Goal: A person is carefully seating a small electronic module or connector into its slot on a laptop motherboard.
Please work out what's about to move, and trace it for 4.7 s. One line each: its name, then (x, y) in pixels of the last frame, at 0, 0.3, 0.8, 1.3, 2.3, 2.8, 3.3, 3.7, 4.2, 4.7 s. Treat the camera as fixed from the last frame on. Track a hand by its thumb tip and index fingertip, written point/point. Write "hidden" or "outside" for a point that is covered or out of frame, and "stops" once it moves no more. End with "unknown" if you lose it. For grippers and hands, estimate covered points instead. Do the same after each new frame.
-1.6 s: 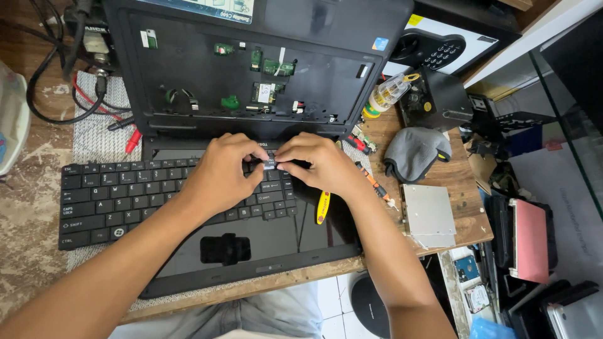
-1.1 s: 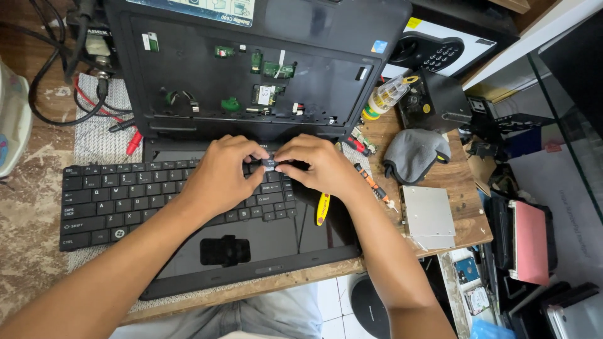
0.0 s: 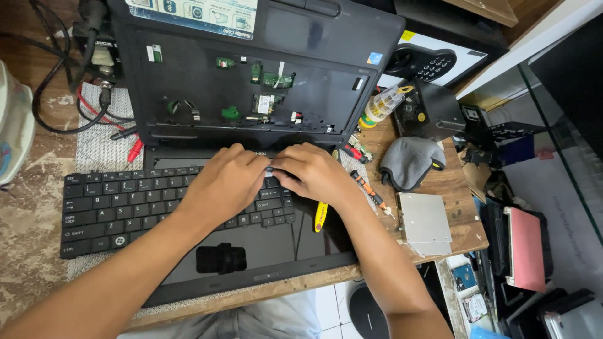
left hand: (259, 175)/(265, 166) (258, 174)/(265, 166) (257, 170)/(262, 168) (255, 170)/(263, 164) (254, 171)/(266, 158) (253, 171)/(264, 155) (247, 176)/(263, 157) (253, 171)/(259, 156) (250, 173)/(261, 142) (248, 180)/(264, 147)
right hand: (275, 172)/(271, 168) (275, 167)/(271, 168) (276, 170)/(269, 168) (275, 168)/(268, 164) (275, 166)/(267, 162) (274, 166)/(265, 160) (273, 166)/(264, 162) (274, 169)/(268, 158) (272, 167)/(265, 155) (270, 167)/(263, 165)

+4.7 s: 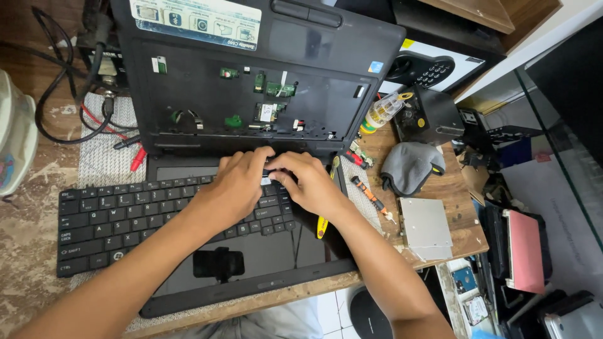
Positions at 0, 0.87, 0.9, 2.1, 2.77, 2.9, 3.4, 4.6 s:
left hand: (251, 187)/(267, 154) (245, 186)/(265, 159) (244, 185)/(265, 159) (246, 181)/(246, 177) (248, 180)/(250, 173) (249, 176)/(252, 169) (271, 171)/(271, 170) (269, 173)/(272, 167)
right hand: (273, 174)/(266, 172) (269, 174)/(261, 172) (269, 173)/(261, 172) (265, 174)/(257, 167) (268, 175)/(258, 168) (269, 174)/(260, 166) (278, 173)/(276, 158) (280, 176)/(277, 165)

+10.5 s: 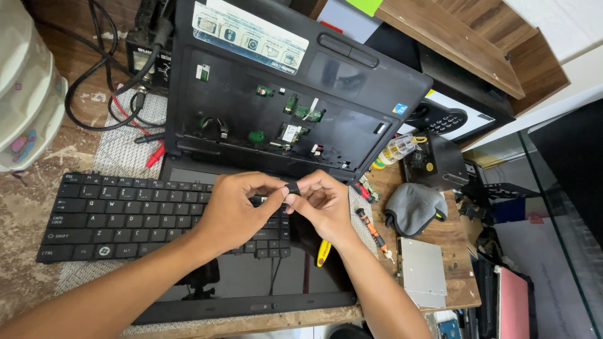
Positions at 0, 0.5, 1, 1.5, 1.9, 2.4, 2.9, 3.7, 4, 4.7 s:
small black keycap: (293, 188) (291, 188) (290, 186) (288, 185) (287, 184) (281, 177) (280, 173) (276, 174) (276, 176) (280, 178)
left hand: (284, 189)/(291, 188) (281, 190)/(289, 190) (282, 188)/(287, 187) (282, 191)/(286, 186) (281, 187)/(286, 185) (277, 184)/(279, 185) (278, 182)/(277, 180) (277, 183)/(273, 179) (274, 186)/(271, 182) (280, 191)/(281, 173)
right hand: (289, 198)/(292, 187) (284, 197)/(290, 192) (286, 193)/(291, 190) (285, 191)/(285, 183) (282, 195)/(288, 178) (275, 196)/(282, 185) (278, 192)/(281, 188) (282, 189)/(278, 188) (281, 189)/(276, 188) (288, 187)/(287, 185)

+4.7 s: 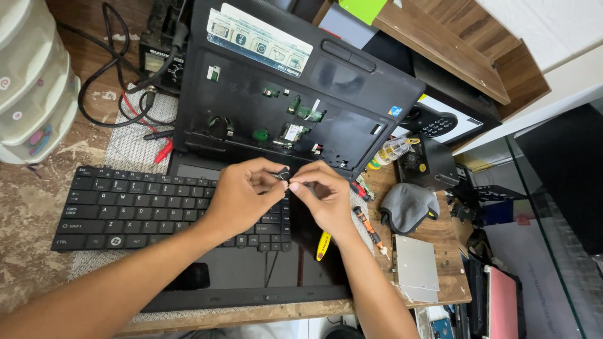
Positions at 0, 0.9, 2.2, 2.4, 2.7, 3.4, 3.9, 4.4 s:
small black keycap: (284, 174) (298, 181) (294, 179) (291, 181) (292, 182) (290, 181) (289, 182) (291, 186)
left hand: (284, 186)/(285, 170) (294, 195)/(298, 173) (293, 185)/(288, 176) (294, 189)/(291, 176) (292, 190)/(293, 175) (289, 189)/(291, 172) (287, 188)/(286, 175) (283, 185)/(289, 176)
right hand: (291, 183)/(291, 181) (305, 186)/(303, 186) (296, 191)/(296, 172) (296, 197)/(294, 176) (296, 196)/(297, 179) (293, 196)/(294, 176) (293, 195)/(293, 179) (293, 197)/(296, 183)

